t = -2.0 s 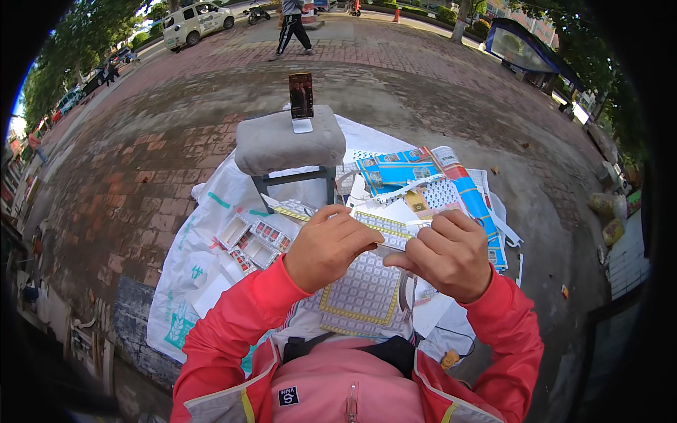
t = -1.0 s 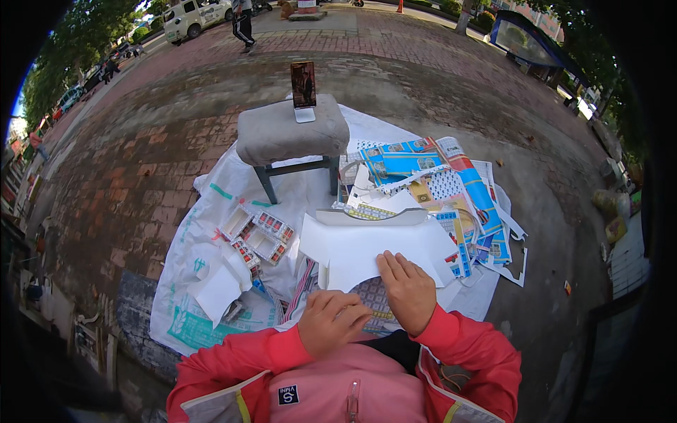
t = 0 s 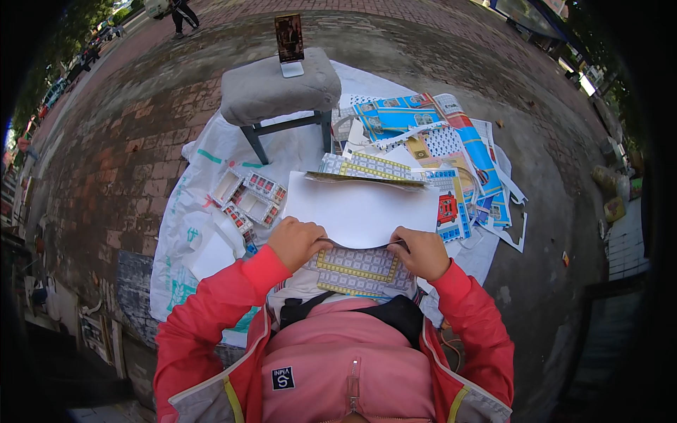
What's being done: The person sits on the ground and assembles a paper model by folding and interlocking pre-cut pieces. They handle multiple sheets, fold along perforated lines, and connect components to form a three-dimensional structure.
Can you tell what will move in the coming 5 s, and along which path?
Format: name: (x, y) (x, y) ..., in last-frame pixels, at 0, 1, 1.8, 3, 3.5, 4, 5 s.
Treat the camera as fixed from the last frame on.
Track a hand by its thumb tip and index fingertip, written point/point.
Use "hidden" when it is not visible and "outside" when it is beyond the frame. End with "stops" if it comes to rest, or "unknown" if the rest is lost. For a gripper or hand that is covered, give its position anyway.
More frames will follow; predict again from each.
grey patterned paper cutout with yellow trim: (362, 211) (374, 182) (359, 210) (354, 223) (369, 180) (363, 173) (362, 201)
left hand: (325, 247)/(319, 242) (340, 179)/(333, 163) (303, 191)/(288, 186) (280, 141)/(290, 159) (330, 181)/(353, 176) (321, 181)/(333, 169) (301, 147)/(303, 133)
right hand: (392, 249)/(396, 241) (372, 214)/(364, 193) (418, 199)/(439, 202) (456, 161)/(434, 184) (339, 256)/(356, 256) (403, 184)/(418, 158) (412, 197)/(414, 178)

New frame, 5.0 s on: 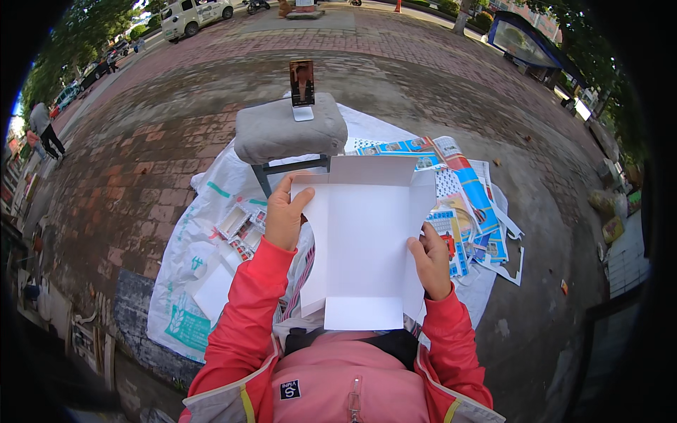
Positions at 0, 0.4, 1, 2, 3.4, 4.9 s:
grey patterned paper cutout with yellow trim: (365, 241) (360, 265) (358, 272) (365, 265) (367, 188) (449, 187)
left hand: (311, 190)/(313, 178) (318, 208)/(324, 199) (318, 221)/(328, 219) (318, 220)/(338, 202) (318, 207)/(328, 203) (387, 269)/(396, 237)
right hand: (411, 238)/(413, 220) (423, 224)/(421, 210) (424, 241)/(418, 228) (425, 231)/(416, 224) (429, 255)/(416, 235) (436, 225)/(432, 228)

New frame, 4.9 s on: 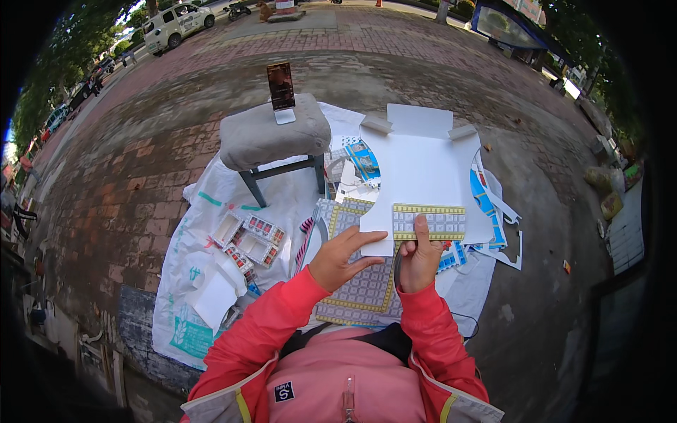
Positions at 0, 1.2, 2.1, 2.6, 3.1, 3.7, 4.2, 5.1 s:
grey patterned paper cutout with yellow trim: (423, 178) (309, 204) (203, 285) stops
grey patterned paper cutout with yellow trim: (362, 283) (362, 283) (363, 258) (361, 256) (357, 267) (357, 271) (353, 288) (363, 291)
left hand: (376, 266)/(381, 232) (300, 241)/(310, 247) (290, 231)/(290, 229) (320, 210)/(314, 187) (314, 249)/(308, 223) (305, 247)/(304, 244) (322, 265)/(320, 261) (346, 268)/(349, 232)
right hand: (422, 217)/(419, 220) (378, 246)/(372, 246) (423, 236)/(428, 228) (424, 231)/(431, 209) (422, 255)/(425, 228) (423, 259)/(426, 253) (378, 279)/(374, 251) (404, 276)/(420, 273)

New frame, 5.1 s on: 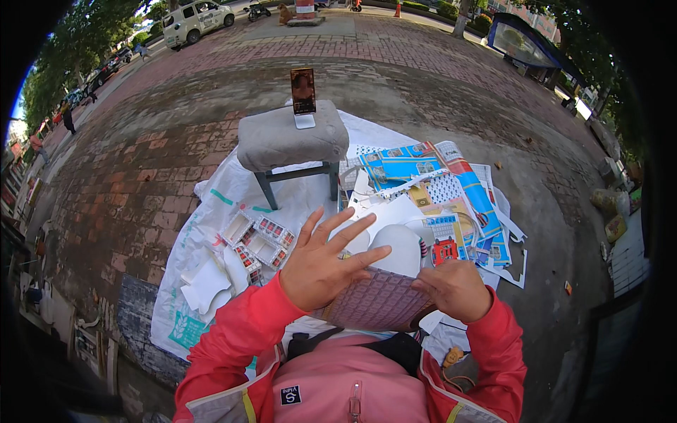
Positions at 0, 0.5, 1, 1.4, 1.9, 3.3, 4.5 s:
grey patterned paper cutout with yellow trim: (376, 298) (396, 203) (392, 209) (390, 216) (397, 227) (335, 289) (368, 274)
left hand: (362, 274)/(369, 239) (302, 209)/(284, 183) (316, 209)/(324, 205) (321, 212)/(324, 199) (325, 215)/(330, 200) (333, 246)/(320, 238) (360, 238)/(357, 212)
right hand: (417, 285)/(431, 284) (477, 215)/(469, 229) (448, 236)/(438, 247) (452, 246)/(449, 217) (473, 250)/(455, 210) (403, 269)/(397, 237) (409, 256)/(417, 243)

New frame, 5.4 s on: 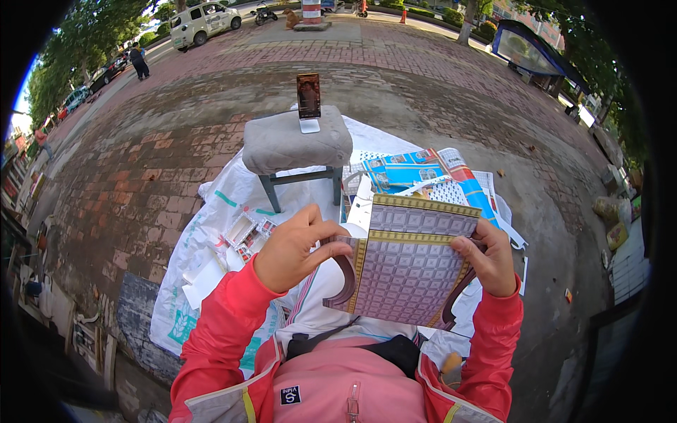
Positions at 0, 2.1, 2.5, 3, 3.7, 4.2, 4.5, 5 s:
grey patterned paper cutout with yellow trim: (407, 270) (372, 239) (372, 238) (376, 225) (397, 234) (370, 232) (371, 236) (379, 243)
left hand: (346, 257)/(344, 237) (342, 284)/(344, 270) (355, 289)/(365, 269) (352, 247)/(355, 244) (367, 263)/(384, 256) (329, 238)/(336, 228) (340, 244)/(351, 224) (333, 274)/(348, 264)
right hand: (455, 242)/(453, 232) (392, 289)/(401, 277) (378, 290)/(375, 270) (406, 252)/(408, 251) (374, 282)/(381, 268) (403, 258)/(408, 237) (417, 246)/(412, 235) (385, 288)/(384, 282)

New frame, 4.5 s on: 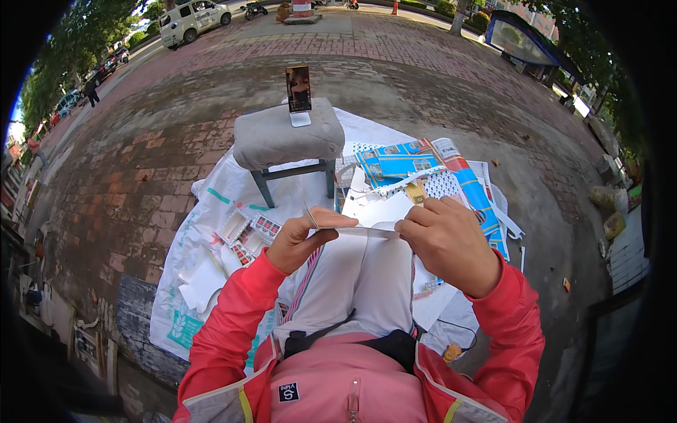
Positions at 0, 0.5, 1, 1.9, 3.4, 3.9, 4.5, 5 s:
grey patterned paper cutout with yellow trim: (365, 229) (374, 236) (366, 249) (368, 238) (361, 241) (374, 279) (335, 180) (364, 238)
left hand: (333, 239)/(344, 218) (328, 269)/(342, 259) (319, 291)/(329, 281) (341, 278)/(353, 252) (316, 247)/(322, 235) (365, 282)/(377, 270) (277, 173)/(285, 156) (333, 275)/(347, 253)
right hand: (412, 239)/(407, 228) (381, 282)/(380, 276) (391, 302)/(388, 293) (383, 274)/(396, 261) (416, 276)/(432, 275) (386, 293)/(413, 280) (405, 232)/(400, 218) (394, 268)/(387, 251)

